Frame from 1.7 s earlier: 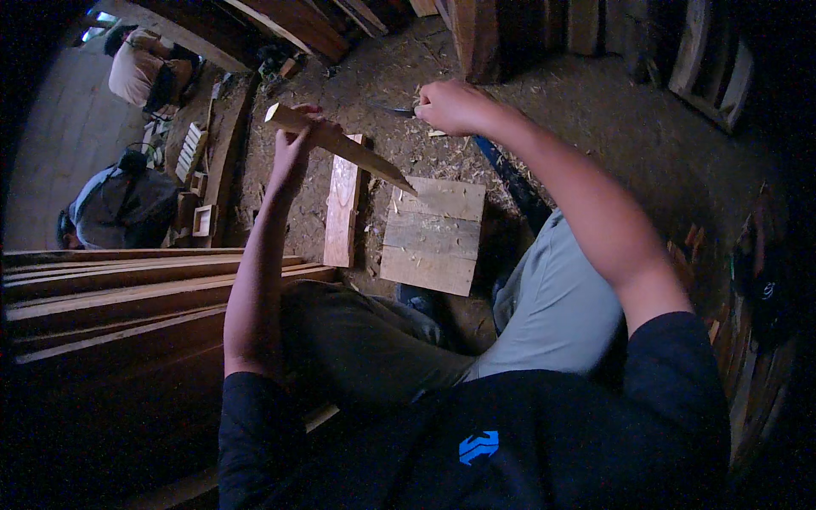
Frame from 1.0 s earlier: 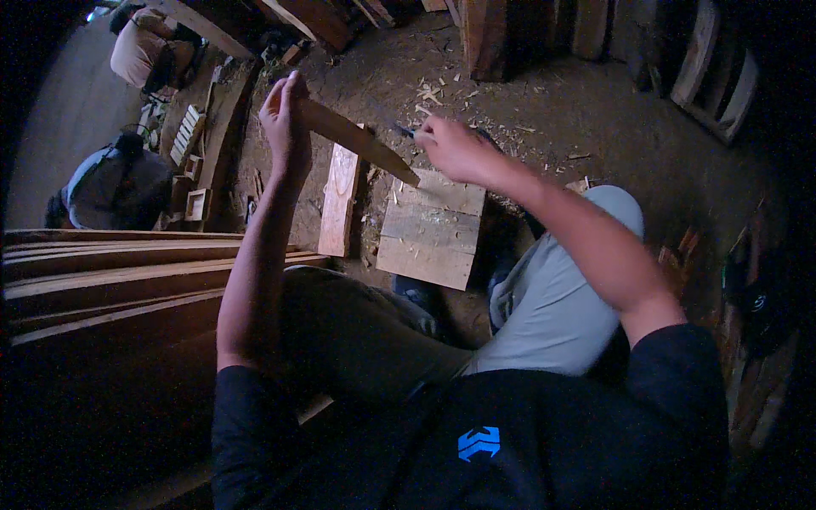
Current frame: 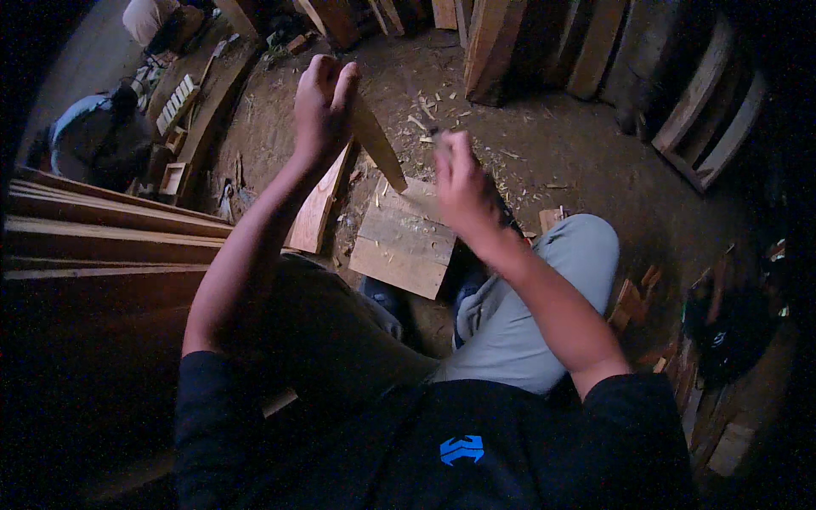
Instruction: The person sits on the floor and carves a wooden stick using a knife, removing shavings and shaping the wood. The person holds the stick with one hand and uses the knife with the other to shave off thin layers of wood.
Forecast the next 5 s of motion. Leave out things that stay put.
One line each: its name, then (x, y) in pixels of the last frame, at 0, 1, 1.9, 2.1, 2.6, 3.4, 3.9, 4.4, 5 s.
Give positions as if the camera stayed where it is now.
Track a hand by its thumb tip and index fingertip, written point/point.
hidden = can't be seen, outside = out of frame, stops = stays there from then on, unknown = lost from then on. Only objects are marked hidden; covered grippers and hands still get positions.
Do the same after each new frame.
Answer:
curved-blade knife: (432, 130) (446, 130) (411, 166) (414, 171) (449, 140) (422, 178) (451, 118) (436, 132) (445, 129)
right hand: (440, 160)/(450, 142) (437, 166)/(447, 148) (432, 181)/(440, 177) (431, 189)/(426, 199) (443, 168)/(439, 168) (433, 179)/(434, 186) (452, 152)/(441, 159) (444, 159)/(439, 174) (449, 154)/(437, 174)

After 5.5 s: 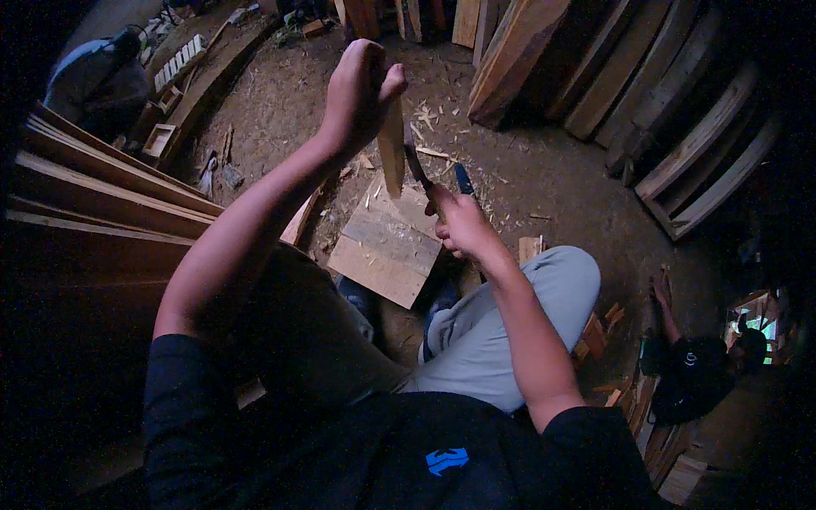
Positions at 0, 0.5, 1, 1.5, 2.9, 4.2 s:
curved-blade knife: (418, 172) (423, 176) (477, 130) (422, 184) (472, 131) (414, 192)
left hand: (403, 71)/(379, 60) (414, 71)/(390, 62) (410, 68)/(388, 60) (399, 63)/(378, 59) (406, 77)/(383, 69) (422, 73)/(403, 66)
right hand: (441, 182)/(438, 206) (432, 195)/(438, 210) (474, 156)/(455, 176) (436, 196)/(433, 222) (458, 161)/(449, 181) (424, 203)/(430, 229)

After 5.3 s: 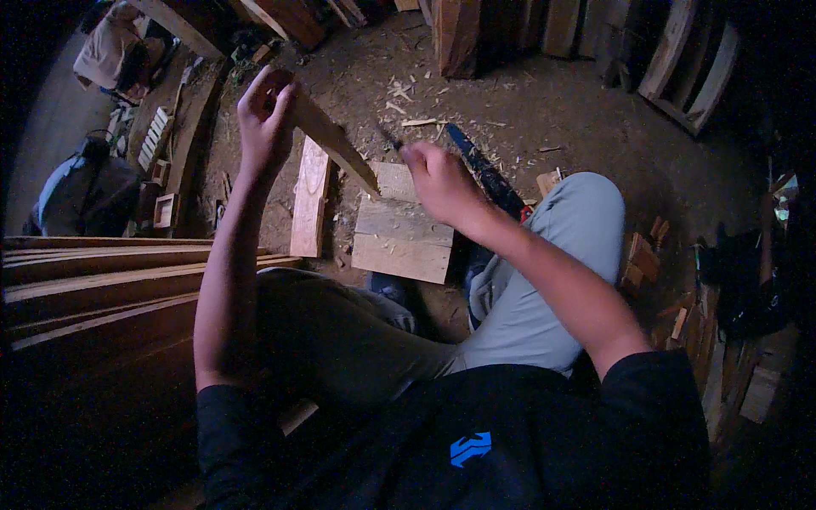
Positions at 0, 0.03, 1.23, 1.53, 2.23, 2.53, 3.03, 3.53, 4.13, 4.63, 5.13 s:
tapered wooden stick: (329, 136) (328, 137) (330, 149) (349, 154) (406, 177) (412, 251) (425, 261) (431, 260) stops
curved-blade knife: (395, 143) (392, 128) (370, 120) (372, 117) (416, 93) (411, 141) (438, 225) (434, 218) (425, 217) (418, 215) (426, 213)
left hand: (292, 82)/(292, 82) (292, 83)/(292, 82) (243, 64)/(272, 67) (226, 79)/(252, 67) (414, 162)/(422, 169) (409, 228)/(428, 241) (433, 250)/(436, 254) stops
right hand: (406, 152)/(413, 165) (404, 146)/(409, 158) (363, 192)/(375, 172) (373, 195)/(387, 171) (386, 139)/(405, 143) (423, 166)/(439, 162) (463, 221)/(486, 223) (456, 224)/(479, 220) (447, 223)/(472, 221) (439, 222)/(463, 221) (444, 214)/(473, 215)

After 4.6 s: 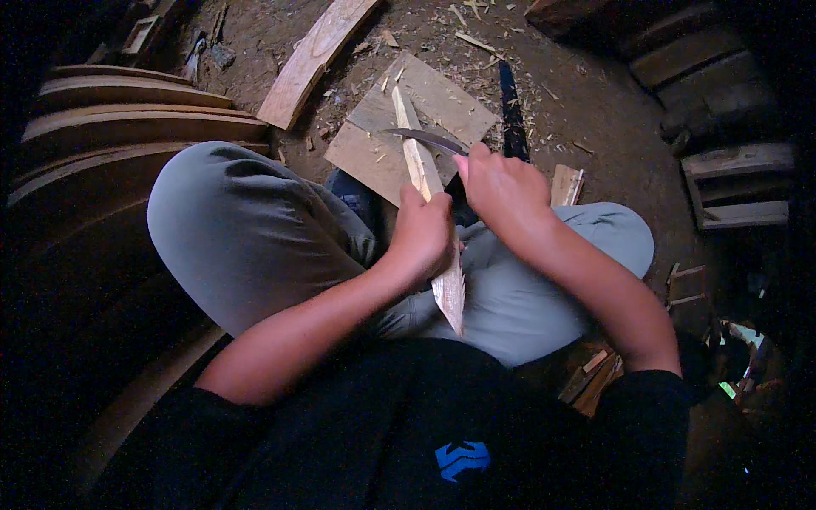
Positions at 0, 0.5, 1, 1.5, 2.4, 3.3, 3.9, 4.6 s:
tapered wooden stick: (431, 201) (432, 202) (435, 203) (433, 205) (432, 213) (434, 208) (432, 210) (415, 197)
curved-blade knife: (440, 142) (450, 144) (451, 133) (441, 133) (443, 138) (471, 192) (469, 183) (472, 104)
left hand: (448, 196)/(435, 197) (446, 195)/(432, 195) (452, 199)/(438, 202) (453, 197)/(440, 200) (447, 205)/(444, 199) (448, 200)/(447, 199) (443, 200)/(448, 202) (417, 176)/(427, 199)
right hand: (462, 163)/(486, 175) (474, 158)/(500, 176) (470, 148)/(492, 165) (460, 146)/(486, 162) (455, 148)/(475, 160) (505, 216)/(531, 226) (488, 211)/(513, 218) (477, 141)/(495, 123)

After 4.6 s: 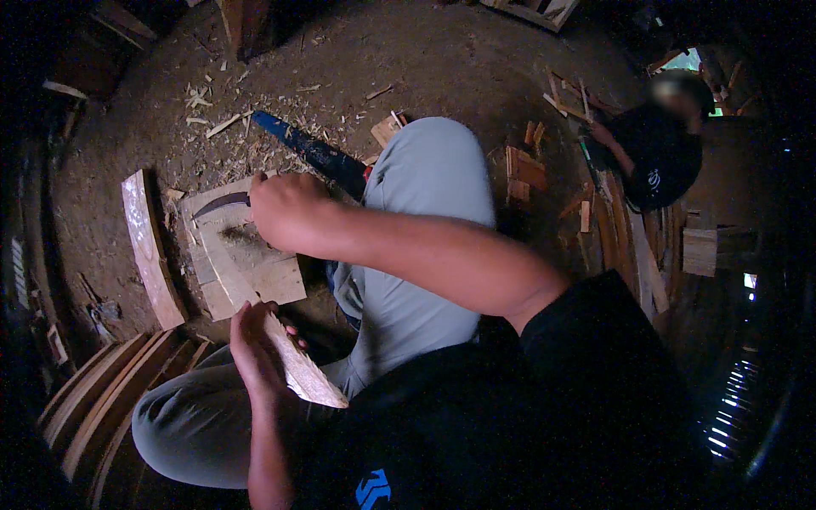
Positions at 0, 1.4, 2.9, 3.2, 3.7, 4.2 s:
tapered wooden stick: (255, 312) (265, 303) (273, 303) (271, 303) (263, 306) (284, 298)
curved-blade knife: (235, 198) (195, 241) (209, 244) (213, 249) (206, 256) (213, 230)
left hand: (240, 300)/(266, 303) (258, 285)/(268, 293) (268, 284)/(273, 288) (272, 289)/(278, 293) (269, 295)/(270, 288) (287, 293)/(291, 287)
right hand: (263, 217)/(266, 186) (242, 284)/(234, 255) (247, 281)/(248, 266) (248, 285)/(253, 271) (241, 288)/(248, 281) (249, 261)/(259, 240)

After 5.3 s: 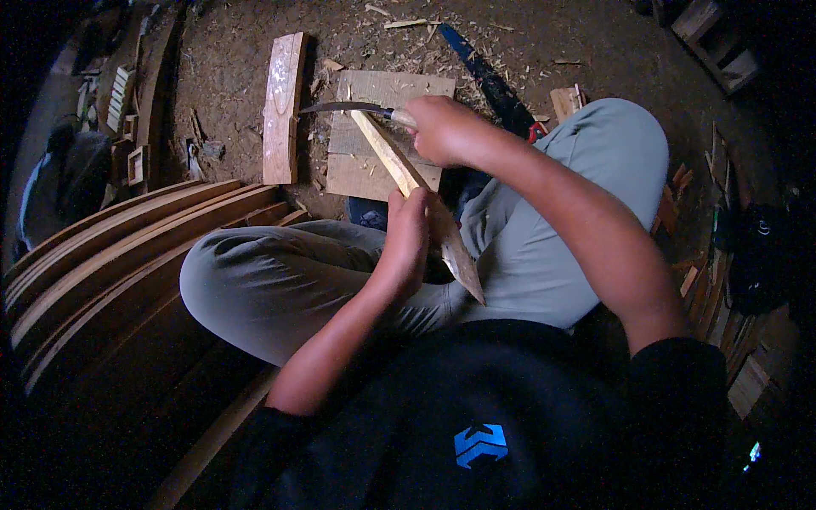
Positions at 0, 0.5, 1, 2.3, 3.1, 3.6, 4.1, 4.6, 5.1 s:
tapered wooden stick: (418, 198) (409, 200) (407, 200) (419, 213) (416, 211) (417, 212) (421, 216) (418, 217) (402, 204)
curved-blade knife: (370, 108) (387, 100) (409, 101) (396, 105) (386, 105) (386, 109) (390, 110) (401, 102) (439, 39)
left hand: (423, 190)/(431, 190) (407, 189)/(425, 198) (409, 177)/(427, 189) (413, 182)/(436, 197) (411, 188)/(434, 200) (415, 193)/(438, 206) (416, 191)/(439, 206) (415, 186)/(437, 203) (401, 178)/(421, 179)
right hand: (416, 140)/(419, 129) (426, 127)/(433, 110) (427, 110)/(437, 94) (425, 120)/(425, 105) (418, 121)/(409, 108) (421, 130)/(410, 118) (422, 126)/(406, 110) (423, 115)/(420, 98) (453, 67)/(463, 50)

